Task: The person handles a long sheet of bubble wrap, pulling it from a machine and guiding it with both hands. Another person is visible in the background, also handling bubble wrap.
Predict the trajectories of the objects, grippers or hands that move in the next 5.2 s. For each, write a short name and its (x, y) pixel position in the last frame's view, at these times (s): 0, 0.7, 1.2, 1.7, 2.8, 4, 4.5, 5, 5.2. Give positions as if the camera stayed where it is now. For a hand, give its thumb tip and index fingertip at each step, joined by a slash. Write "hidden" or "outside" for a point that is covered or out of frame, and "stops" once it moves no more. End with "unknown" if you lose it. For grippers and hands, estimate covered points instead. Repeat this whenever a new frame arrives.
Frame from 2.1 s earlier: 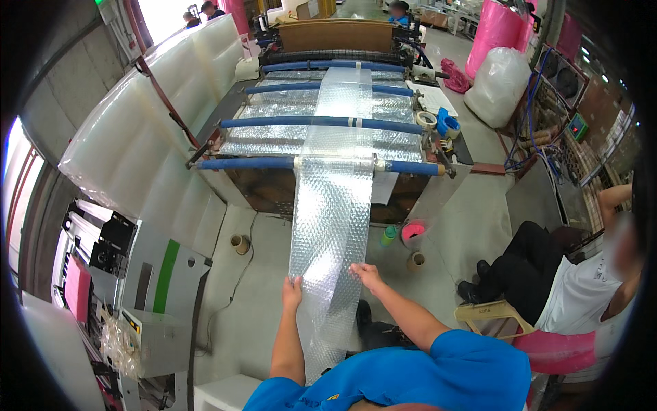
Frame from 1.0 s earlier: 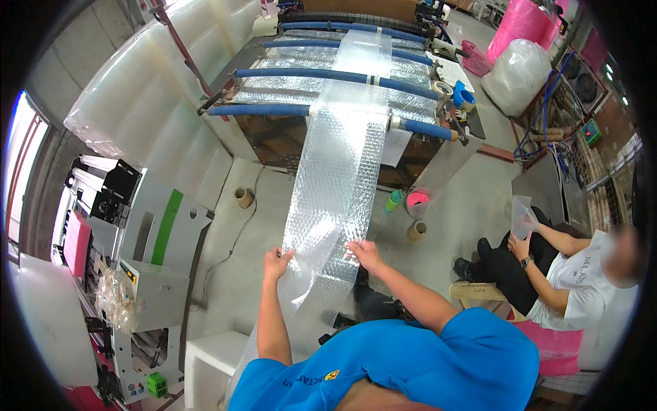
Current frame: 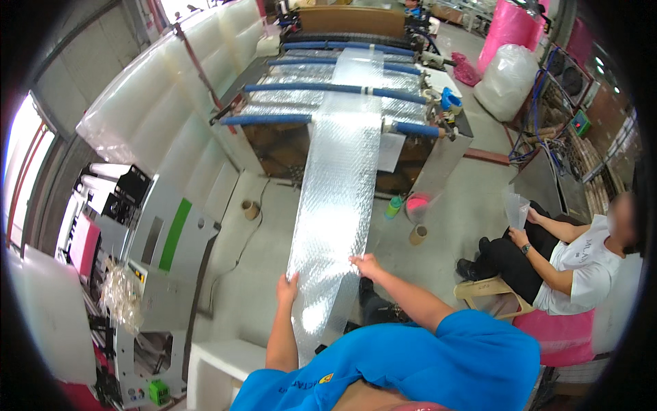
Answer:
long clear bubble wrap sheet: (338, 193) (341, 180) (342, 165) (341, 171) (338, 188) (334, 159) (333, 167) (332, 191) (333, 196)
left hand: (297, 274)/(288, 277) (305, 259)/(294, 264) (312, 208)/(306, 214) (319, 238)/(302, 237) (294, 269)/(290, 272) (301, 217)/(299, 224) (307, 253)/(294, 256) (289, 261)/(274, 259) (287, 258)/(278, 258)
right hand: (351, 259)/(350, 263) (355, 249)/(354, 252) (364, 193)/(360, 197) (352, 240)/(349, 243) (350, 264)/(351, 267) (354, 213)/(356, 215) (343, 241)/(342, 239) (343, 259)/(342, 265) (348, 258)/(345, 263)

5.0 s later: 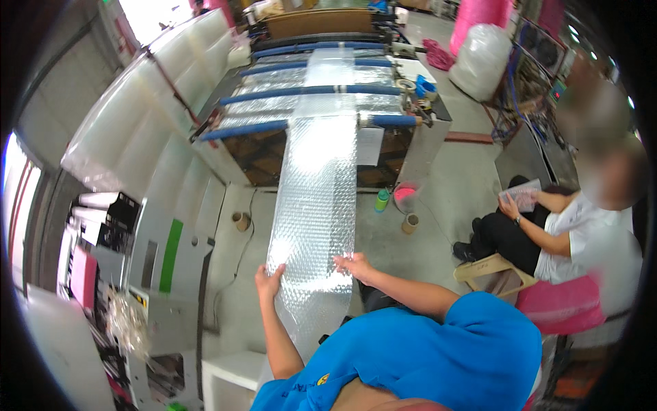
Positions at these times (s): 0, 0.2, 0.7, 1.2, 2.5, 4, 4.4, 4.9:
long clear bubble wrap sheet: (316, 193) (317, 198) (325, 191) (329, 186) (328, 177) (316, 189) (324, 187) (327, 173)
left hand: (284, 267)/(269, 267) (281, 264)/(272, 266) (303, 272)/(292, 275) (309, 272)/(297, 279) (315, 229)/(307, 232) (291, 259)/(282, 262) (299, 263)/(287, 269) (305, 204)/(296, 209)
right hand: (336, 258)/(336, 264) (340, 257)/(339, 262) (345, 262)/(347, 265) (348, 268)/(350, 270) (350, 215)/(350, 218) (340, 256)/(344, 261) (346, 258)/(349, 264) (350, 199)/(352, 206)

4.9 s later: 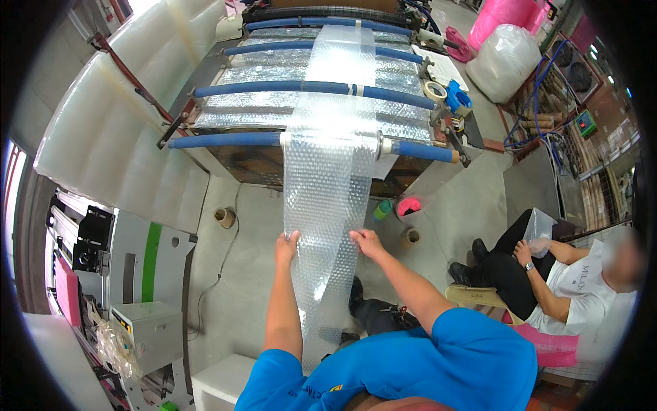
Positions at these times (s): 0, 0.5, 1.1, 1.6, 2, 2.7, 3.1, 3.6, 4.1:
long clear bubble wrap sheet: (326, 195) (324, 201) (313, 249) (313, 256) (322, 229) (332, 208) (329, 191) (326, 209) (326, 226)
left hand: (298, 233)/(287, 234) (298, 258)/(281, 258) (267, 328)/(263, 332) (266, 325)/(267, 327) (286, 318)/(285, 321) (295, 281)/(286, 281) (291, 241)/(282, 243) (297, 285)/(283, 282) (301, 293)/(282, 287)
right hand: (352, 233)/(353, 239) (349, 244)/(346, 247) (339, 328)/(340, 333) (343, 319)/(342, 323) (347, 307)/(348, 311) (353, 272)/(355, 273) (355, 231)/(355, 233) (343, 279)/(344, 273) (303, 343)/(297, 337)

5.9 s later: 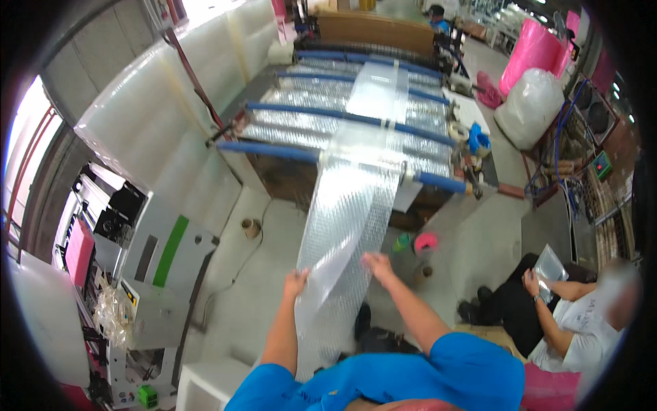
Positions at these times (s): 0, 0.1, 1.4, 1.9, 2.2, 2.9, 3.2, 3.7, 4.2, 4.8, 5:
long clear bubble wrap sheet: (347, 216) (349, 209) (337, 247) (342, 235) (347, 227) (354, 207) (350, 207) (344, 227) (336, 249) (337, 246) (345, 233)
left hand: (309, 278)/(300, 283) (313, 286)/(303, 289) (289, 320)/(278, 318) (292, 320)/(283, 318) (298, 314)/(290, 313) (311, 262)/(302, 264) (319, 261)/(303, 260) (311, 305)/(288, 299) (301, 318)/(285, 306) (295, 317)/(287, 314) (298, 317)/(291, 315)
right hand: (366, 259)/(364, 262) (370, 260)/(366, 264) (352, 314)/(351, 317) (351, 316)/(351, 318) (351, 315)/(353, 316) (366, 261)/(367, 265) (373, 243)/(371, 246) (349, 305)/(349, 307) (347, 291)/(345, 296) (347, 302)/(350, 304) (344, 306)/(346, 306)

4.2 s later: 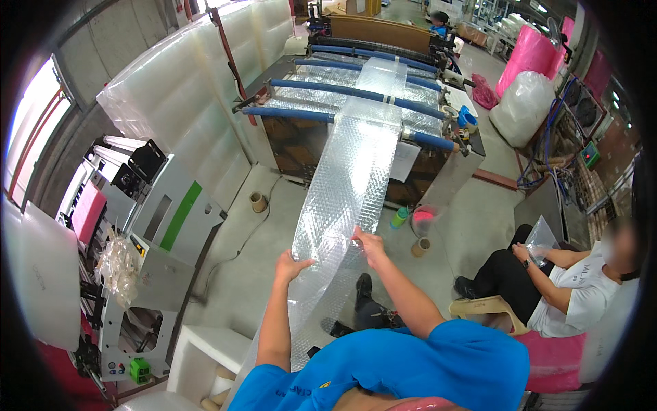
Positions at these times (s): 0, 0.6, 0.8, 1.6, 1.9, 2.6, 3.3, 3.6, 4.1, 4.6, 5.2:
long clear bubble wrap sheet: (347, 195) (347, 197) (353, 189) (359, 176) (361, 166) (353, 189) (345, 187) (349, 185) (354, 185) (358, 175) (357, 174)
left hand: (312, 263)/(297, 254) (305, 265)/(297, 266) (308, 267)/(301, 268) (324, 234)/(312, 239) (331, 204)/(320, 208) (311, 267)/(301, 267) (297, 260)/(291, 258) (301, 262)/(296, 261) (310, 271)/(302, 272) (327, 225)/(315, 228) (325, 246)/(313, 249)
right hand: (357, 230)/(354, 240) (355, 250)/(358, 253) (352, 257)/(354, 258) (363, 217)/(366, 221) (370, 188)/(372, 193) (353, 259)/(351, 261) (343, 261)/(346, 260) (345, 265)/(348, 264) (352, 273)/(349, 271) (364, 225)/(364, 222) (364, 226)/(365, 222)

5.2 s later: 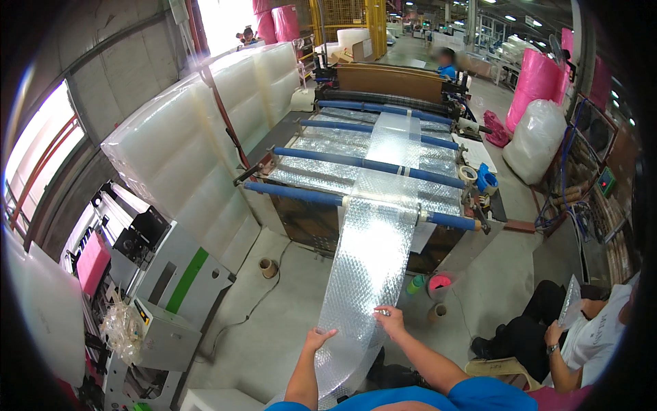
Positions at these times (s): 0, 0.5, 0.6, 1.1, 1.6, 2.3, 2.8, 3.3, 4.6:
long clear bubble wrap sheet: (370, 257) (361, 275) (360, 281) (351, 303) (348, 310) (368, 257) (371, 248) (370, 246) (361, 285)
left hand: (335, 332)/(323, 332) (318, 350)/(302, 345) (316, 350)/(302, 344) (310, 342)/(308, 343) (310, 342)/(299, 341) (327, 305)/(319, 305) (342, 296)/(335, 297) (333, 308)/(325, 313) (320, 351)/(308, 348)
right hand: (375, 315)/(376, 310) (363, 340)/(364, 335) (365, 338)/(366, 333) (370, 332)/(370, 329) (368, 339)/(367, 335) (383, 304)/(379, 301) (395, 276)/(391, 275) (393, 284)/(389, 283) (363, 357)/(365, 357)

